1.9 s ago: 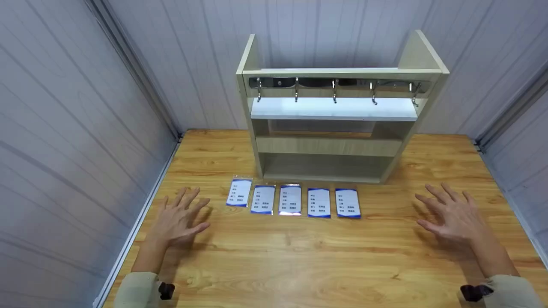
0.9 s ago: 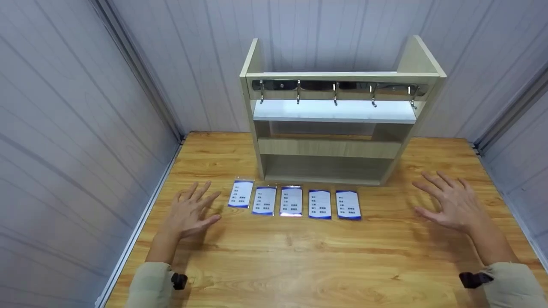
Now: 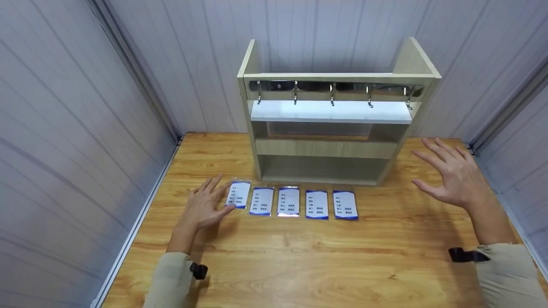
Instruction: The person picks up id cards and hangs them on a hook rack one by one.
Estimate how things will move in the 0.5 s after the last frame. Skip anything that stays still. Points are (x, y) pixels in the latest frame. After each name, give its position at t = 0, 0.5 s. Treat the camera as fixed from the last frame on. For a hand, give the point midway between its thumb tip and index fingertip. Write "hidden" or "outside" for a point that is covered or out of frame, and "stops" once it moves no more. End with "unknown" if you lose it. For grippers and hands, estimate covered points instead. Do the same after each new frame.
right hand: (411, 163) (416, 148)

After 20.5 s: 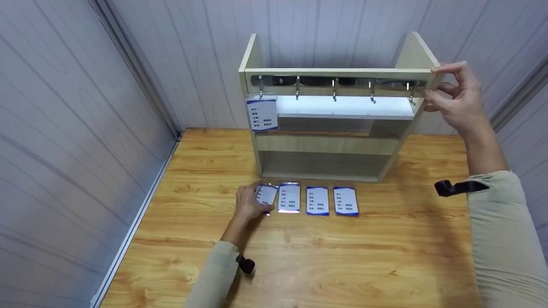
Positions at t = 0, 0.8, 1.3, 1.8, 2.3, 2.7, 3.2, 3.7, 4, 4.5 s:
white and blue ID card in clear holder: (265, 197) (264, 198) (265, 198) (263, 194) (264, 189) (269, 184) (275, 179) (282, 172) (287, 167) (290, 158)
left hand: (266, 193) (264, 194) (264, 195) (262, 189) (263, 185) (268, 181) (275, 175) (282, 168) (286, 162) (292, 152)

